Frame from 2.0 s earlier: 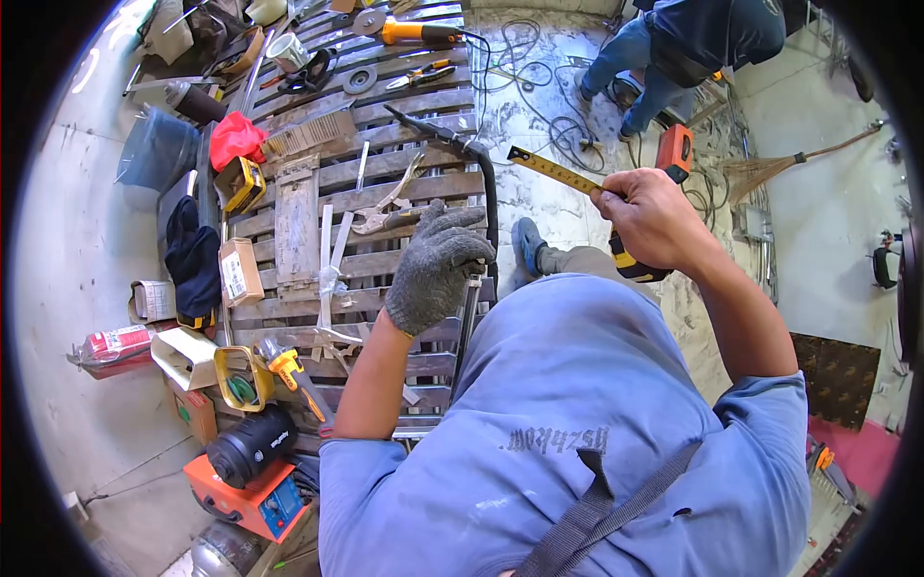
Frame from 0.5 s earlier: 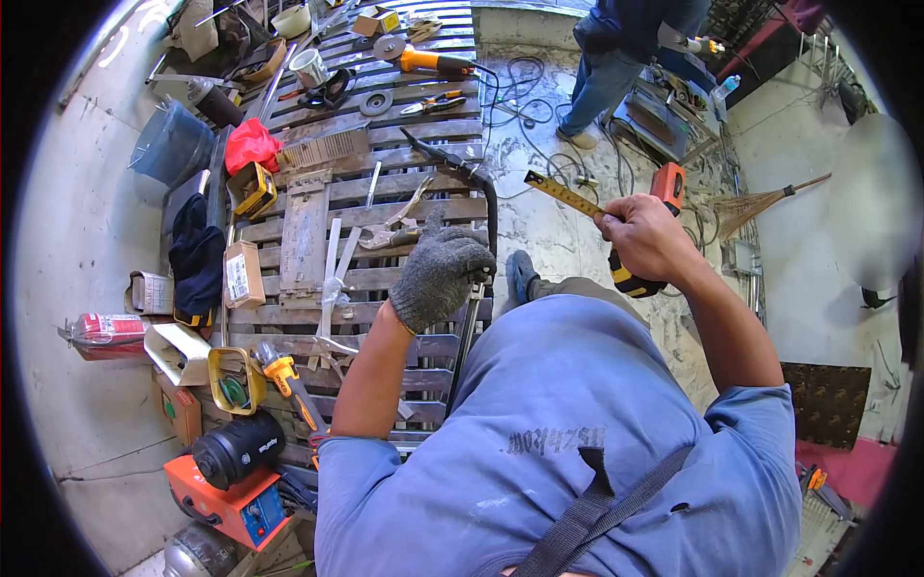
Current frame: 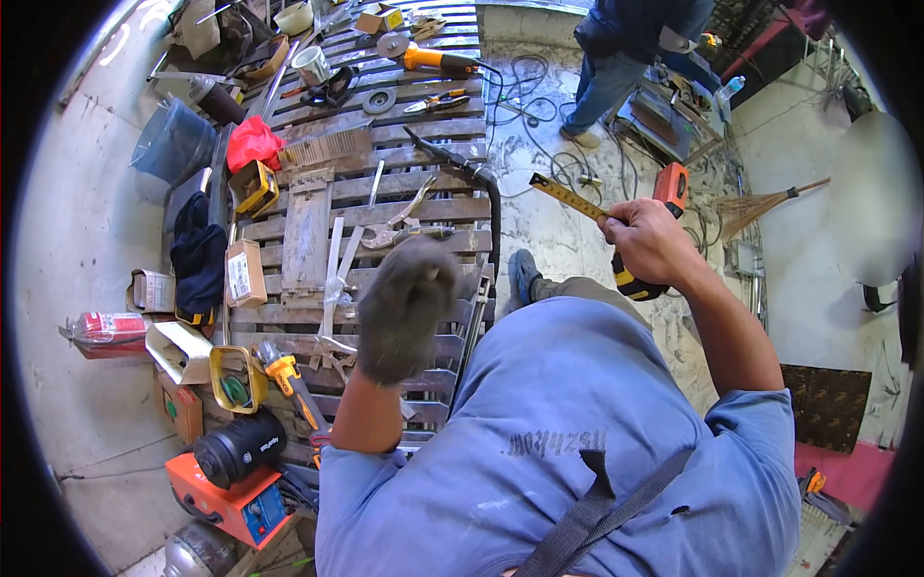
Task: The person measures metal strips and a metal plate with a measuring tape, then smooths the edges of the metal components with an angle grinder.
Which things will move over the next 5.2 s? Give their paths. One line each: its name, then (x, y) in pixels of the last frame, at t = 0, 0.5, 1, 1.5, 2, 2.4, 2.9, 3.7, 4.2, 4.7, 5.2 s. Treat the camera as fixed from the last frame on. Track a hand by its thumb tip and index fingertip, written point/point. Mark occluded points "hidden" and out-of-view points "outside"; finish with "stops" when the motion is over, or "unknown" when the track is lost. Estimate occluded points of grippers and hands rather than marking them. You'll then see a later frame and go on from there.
yellow and black tape measure: (637, 277) (627, 270) (629, 228) (555, 155) (488, 84) (414, 78) (383, 98) (451, 150) (517, 121) (543, 107) (512, 139)
metal plate with parallel rods: (468, 346) (445, 358) (413, 352) stops
long flat metal strip: (333, 271) (333, 271) (333, 271) (333, 271) (333, 271) (335, 288) (317, 190) (324, 300) (334, 232) (333, 260) (333, 263)
left hand: (467, 288)/(464, 272) (468, 311)/(454, 312) (365, 307)/(356, 322) (321, 251)/(318, 246) (340, 241)/(334, 243) (349, 246)/(338, 243) (308, 180)/(305, 185) (356, 289)/(358, 291) (343, 227)/(328, 233) (346, 248)/(333, 250) (438, 321)/(416, 325)
right hand: (605, 221)/(616, 233) (595, 225)/(605, 239) (593, 189)/(605, 207) (515, 144)/(525, 146) (453, 85)/(459, 86) (380, 85)/(385, 83) (345, 107)/(354, 111) (409, 150)/(415, 155) (480, 116)/(485, 121) (513, 103)/(522, 105) (474, 145)/(483, 143)

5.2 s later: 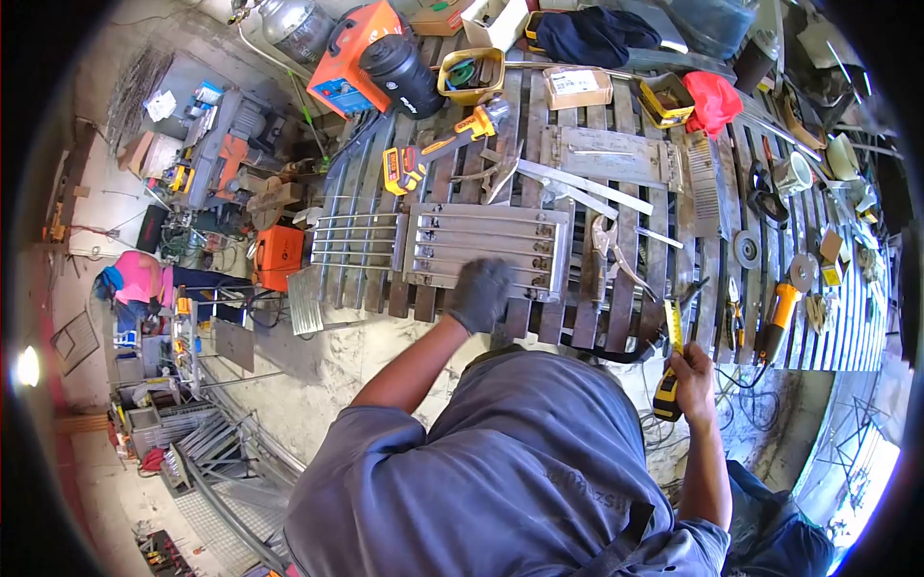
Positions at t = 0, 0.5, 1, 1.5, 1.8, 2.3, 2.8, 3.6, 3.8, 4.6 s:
yellow and black tape measure: (668, 395) (566, 421) (558, 435) (576, 406) (581, 393) (581, 389) (580, 390) (575, 394) (577, 394) (604, 339)
short flat metal strip: hidden hidden hidden (460, 208) (453, 175) (457, 196) stops
left hand: (510, 287)/(510, 264) (471, 250)/(448, 217) (471, 217)/(459, 210) (458, 211)/(450, 209) (450, 176)/(449, 175) (454, 197)/(454, 196) (470, 217)/(462, 207) (467, 231)/(467, 229) (465, 233)/(467, 229) (436, 209)/(448, 206)
right hand: (673, 354)/(673, 364) (568, 388)/(571, 396) (572, 407)/(572, 413) (597, 383)/(589, 389) (600, 363)/(595, 369) (599, 359)/(593, 366) (594, 362)/(591, 370) (596, 365)/(590, 372) (597, 365)/(591, 371) (619, 287)/(655, 293)

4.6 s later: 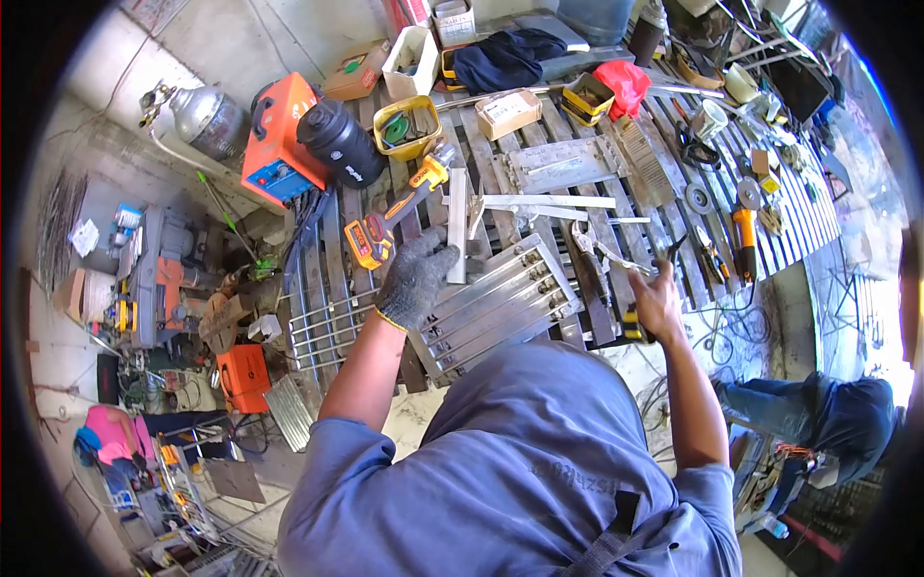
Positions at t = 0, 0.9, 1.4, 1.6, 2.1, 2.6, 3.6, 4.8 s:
yellow and black tape measure: (634, 322) (628, 257) stops
orange cordless angle grinder: (403, 205) (403, 205) (403, 205) (403, 205) (403, 205) (420, 216) (586, 456) (513, 450)
medium flat metal strip: (456, 226) (468, 368) (437, 365) (431, 358) (368, 344) (300, 345) (422, 394) (367, 446)
left hand: (462, 259)/(473, 252) (444, 388)/(506, 389) (415, 379)/(460, 347) (410, 371)/(452, 343) (373, 356)/(388, 345) (305, 357)/(313, 351) (404, 418)/(401, 386) (361, 411)/(372, 417)
right hand: (633, 271)/(658, 264) (617, 227)/(624, 223) (621, 229)/(630, 219) (608, 232)/(615, 218) (418, 219)/(423, 218) (416, 194)/(427, 193) (657, 435)/(583, 406) (546, 422)/(508, 404)

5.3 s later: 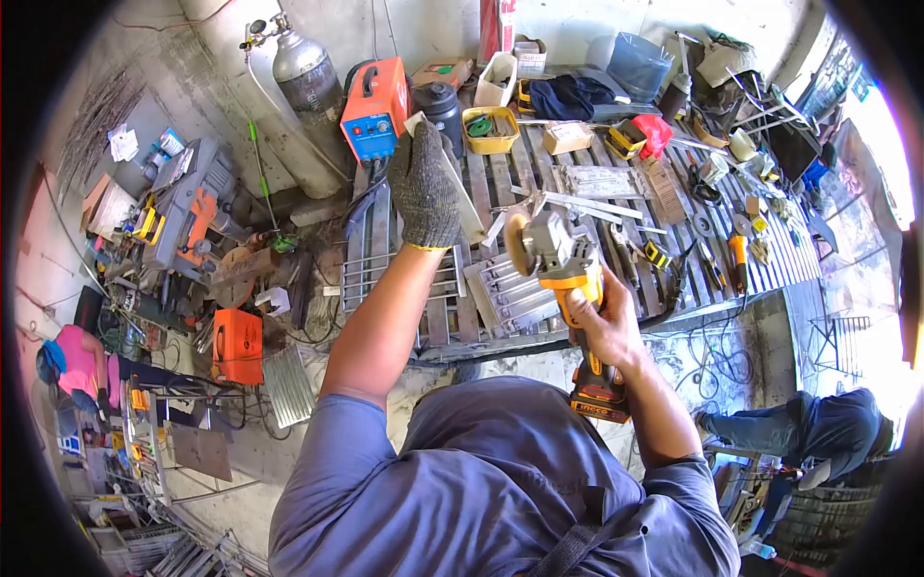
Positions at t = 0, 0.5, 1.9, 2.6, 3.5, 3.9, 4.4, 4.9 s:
orange cordless angle grinder: (577, 303) (577, 295) (579, 301) (581, 295) (619, 286) (615, 281) (612, 260) (611, 259)
medium flat metal strip: (450, 179) (458, 163) (448, 161) (433, 153) (513, 226) (508, 243) (501, 271) (513, 271)
left hand: (422, 126)/(431, 125) (437, 117)/(450, 127) (406, 124)/(419, 143) (387, 111)/(402, 137) (504, 191)/(503, 183) (510, 204)/(511, 199) (511, 237)/(514, 235) (525, 234)/(526, 237)
right hand: (566, 289)/(568, 278) (558, 301)/(569, 275) (556, 314)/(572, 278) (558, 313)/(576, 277) (624, 255)/(605, 246) (606, 250)/(606, 244) (590, 269)/(618, 249) (588, 270)/(617, 241)

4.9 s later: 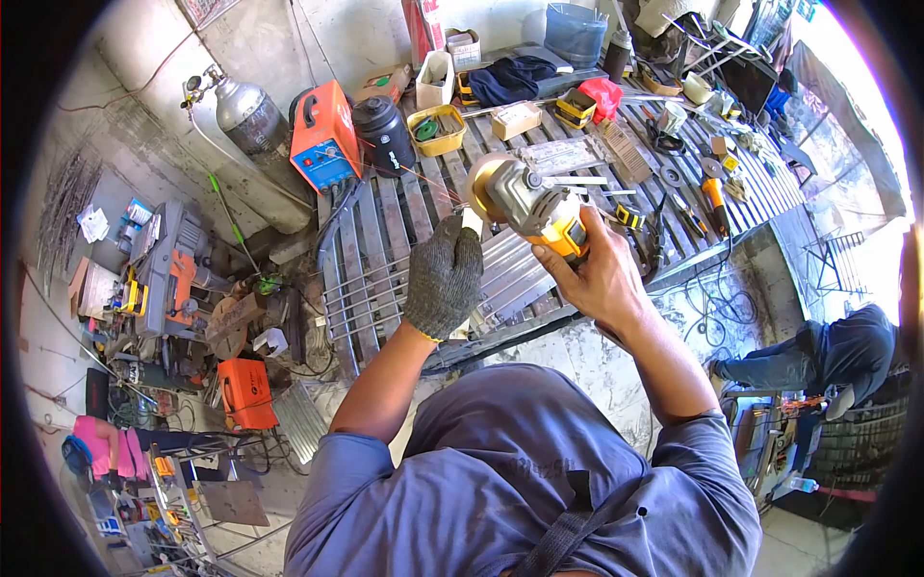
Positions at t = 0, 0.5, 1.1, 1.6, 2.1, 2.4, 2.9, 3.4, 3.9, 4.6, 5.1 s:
orange cordless angle grinder: (560, 237) (558, 236) (595, 215) (602, 279) (605, 315) (578, 315) (449, 227) (397, 206) (390, 201) (402, 198) (402, 198)
medium flat metal strip: (466, 270) (467, 268) (461, 262) (445, 249) (410, 338) (384, 346) (326, 339) (308, 353) (344, 322) (504, 309) (596, 326)
left hand: (469, 230)/(473, 233) (471, 226)/(474, 228) (462, 223)/(465, 222) (433, 209)/(440, 214) (405, 321)/(400, 316) (377, 335)/(372, 337) (311, 330)/(310, 333) (293, 347)/(292, 351) (325, 329)/(324, 328) (472, 317)/(482, 321) (588, 338)/(586, 330)
right hand: (539, 252)/(566, 215) (538, 253)/(566, 211) (569, 218)/(596, 202) (612, 234)/(595, 251) (605, 307)/(598, 305) (555, 313)/(563, 309) (444, 240)/(448, 227) (393, 215)/(395, 209) (402, 201)/(392, 189) (589, 413)/(590, 406) (658, 428)/(656, 421)

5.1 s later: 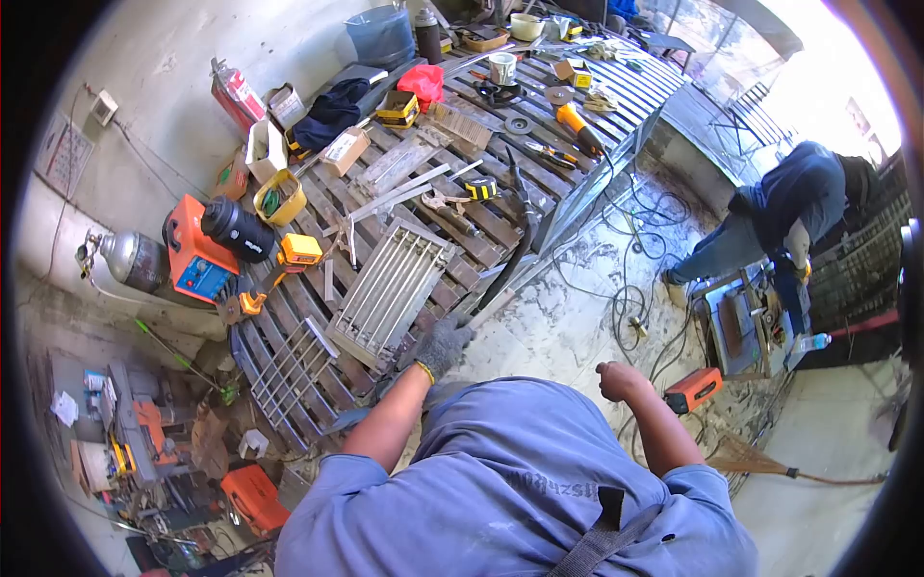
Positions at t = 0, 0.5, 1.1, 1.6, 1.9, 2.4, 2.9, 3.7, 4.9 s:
yellow and black tape measure: (481, 189) (481, 189) (481, 189) (481, 189) (481, 189) (481, 189) (481, 189) (481, 189) (513, 257)
medium flat metal strip: (479, 317) (452, 302) (404, 301) (438, 298) (439, 290) stops
white and red marker pen: (465, 170) (465, 170) (465, 170) (476, 182) (485, 191) (504, 211) (531, 130) (486, 165) (497, 224)
left hand: (474, 334)/(472, 325) (437, 301)/(437, 299) (395, 306)/(395, 308) (425, 301)/(425, 303) (417, 290)/(401, 292) (504, 223)/(497, 225) (511, 201)/(514, 207) (493, 205)/(491, 213) (503, 252)/(488, 250)
right hand: (605, 382)/(601, 375) (539, 260)/(536, 250) (460, 166)/(455, 168) (455, 167)/(448, 163) (475, 185)/(475, 172) (516, 200)/(507, 202) (535, 117)/(525, 126) (514, 152)/(499, 147) (527, 245)/(493, 231)

